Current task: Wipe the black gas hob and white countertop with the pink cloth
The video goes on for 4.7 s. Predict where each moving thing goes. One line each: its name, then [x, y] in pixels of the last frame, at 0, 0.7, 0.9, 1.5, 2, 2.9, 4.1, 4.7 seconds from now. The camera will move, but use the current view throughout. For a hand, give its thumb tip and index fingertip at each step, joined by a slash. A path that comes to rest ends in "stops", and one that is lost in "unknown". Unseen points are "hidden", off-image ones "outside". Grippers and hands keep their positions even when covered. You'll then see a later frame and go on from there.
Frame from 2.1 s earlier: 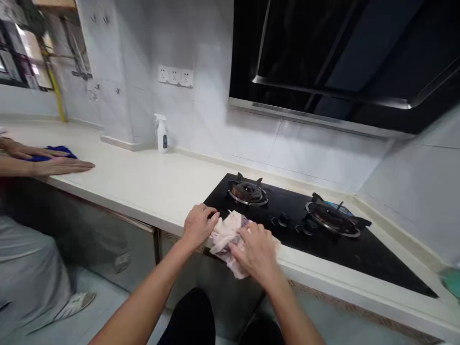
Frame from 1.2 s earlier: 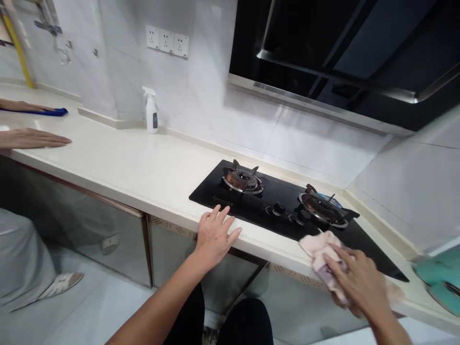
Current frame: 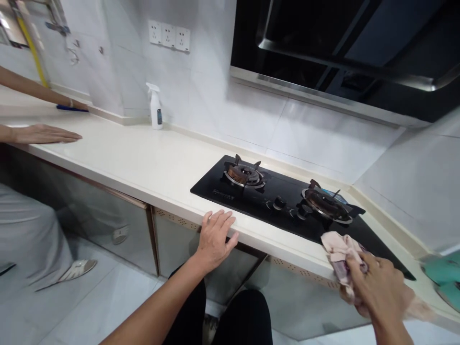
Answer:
pink cloth: [349, 266] [256, 234] [301, 248] [314, 251] [306, 252] [344, 236] [279, 233] [252, 226]
right hand: [351, 255]/[354, 254] [258, 231]/[258, 224] [302, 242]/[303, 238] [314, 244]/[319, 242] [309, 248]/[311, 243] [332, 220]/[333, 217] [270, 220]/[271, 217] [245, 215]/[244, 212]

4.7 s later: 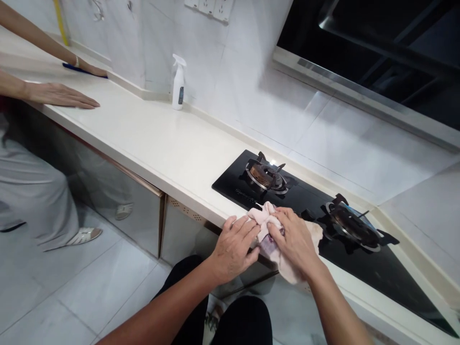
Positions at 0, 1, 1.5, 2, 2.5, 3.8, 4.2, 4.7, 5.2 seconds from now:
pink cloth: [279, 240] [264, 224] [217, 189] [261, 210] [279, 234] [268, 221] [285, 237] [279, 213] [276, 221]
left hand: [259, 246]/[263, 231] [207, 204]/[213, 202] [204, 204]/[208, 196] stops
right hand: [272, 225]/[269, 221] [252, 213]/[254, 205] [205, 184]/[207, 178] [254, 197]/[254, 194] [272, 220]/[270, 213] [265, 210]/[263, 203] [281, 226]/[278, 217] [275, 198]/[276, 199] [271, 206]/[271, 202]

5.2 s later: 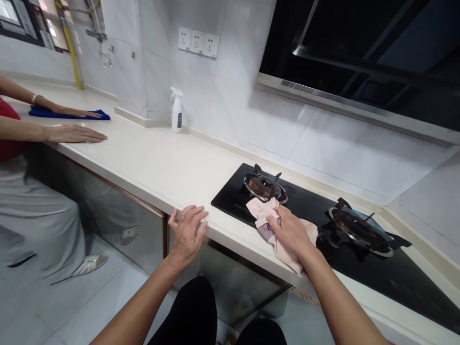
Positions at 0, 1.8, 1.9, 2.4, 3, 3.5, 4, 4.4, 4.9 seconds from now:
pink cloth: [277, 231] hidden hidden hidden [365, 265] [364, 283] [321, 273] [265, 240] [195, 207]
left hand: [203, 221]/[208, 215] [203, 221]/[208, 215] [203, 221]/[208, 215] [203, 221]/[208, 215] [203, 221]/[208, 215] [204, 221]/[209, 215] [200, 221]/[208, 216] [181, 205]/[184, 201] [174, 209]/[173, 192]

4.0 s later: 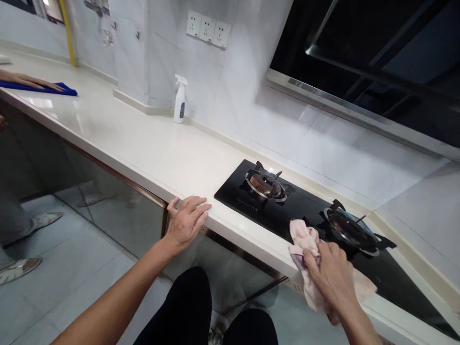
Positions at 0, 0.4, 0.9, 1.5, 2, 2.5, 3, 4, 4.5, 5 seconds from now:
pink cloth: [316, 268] [266, 235] [199, 198] [203, 203] [227, 236] [209, 237] [192, 186] [199, 185] [193, 195] [214, 172]
left hand: [205, 213]/[212, 209] [186, 196]/[188, 192] [179, 199]/[178, 183] [189, 209]/[184, 190] [207, 232]/[201, 211] [208, 199]/[199, 182] [212, 193]/[212, 179] [220, 191]/[213, 184] [213, 196]/[209, 184] [229, 176]/[223, 169]
right hand: [309, 251]/[313, 254] [258, 221]/[261, 218] [186, 187]/[189, 181] [192, 201]/[196, 197] [228, 216]/[229, 226] [233, 222]/[223, 202] [310, 254]/[304, 245] [300, 246]/[297, 236] [300, 247]/[297, 237] [300, 255]/[300, 240]

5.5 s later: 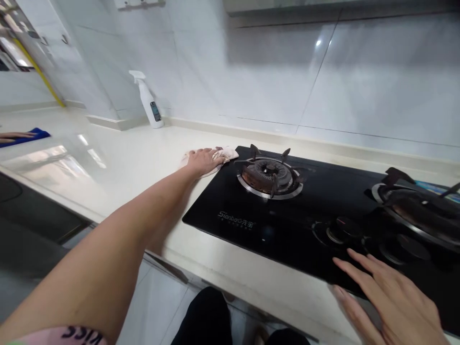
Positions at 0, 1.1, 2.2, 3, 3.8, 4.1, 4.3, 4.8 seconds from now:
pink cloth: [211, 158] [150, 226] [223, 283] [151, 224] [203, 169] [213, 158] [209, 158] [181, 195]
left hand: [226, 158]/[218, 154] [170, 232]/[173, 214] [242, 316]/[240, 268] [172, 220]/[177, 201] [221, 167]/[214, 161] [228, 155]/[219, 152] [228, 157]/[218, 155] [203, 193]/[200, 185]
right hand: [338, 298]/[335, 263] [338, 280]/[326, 254] [338, 277]/[330, 252] [336, 280]/[327, 254] unknown

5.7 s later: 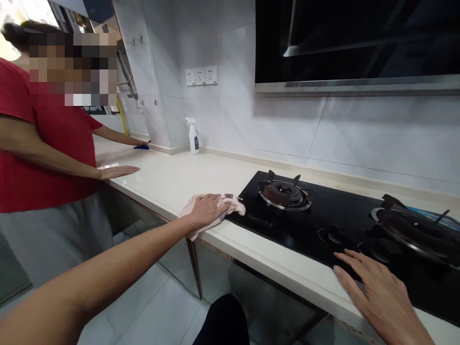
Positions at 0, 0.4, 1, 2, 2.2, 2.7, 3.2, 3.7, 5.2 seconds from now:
pink cloth: [214, 211] [235, 187] [244, 181] [222, 226] [240, 235] [326, 278] [269, 250] [206, 221] [322, 293]
left hand: [230, 204]/[227, 199] [250, 184]/[243, 183] [257, 180]/[250, 178] [239, 238]/[240, 223] [258, 255]/[261, 236] [380, 332]/[360, 286] [297, 281]/[292, 252] [218, 227]/[217, 215] [352, 330]/[345, 280]

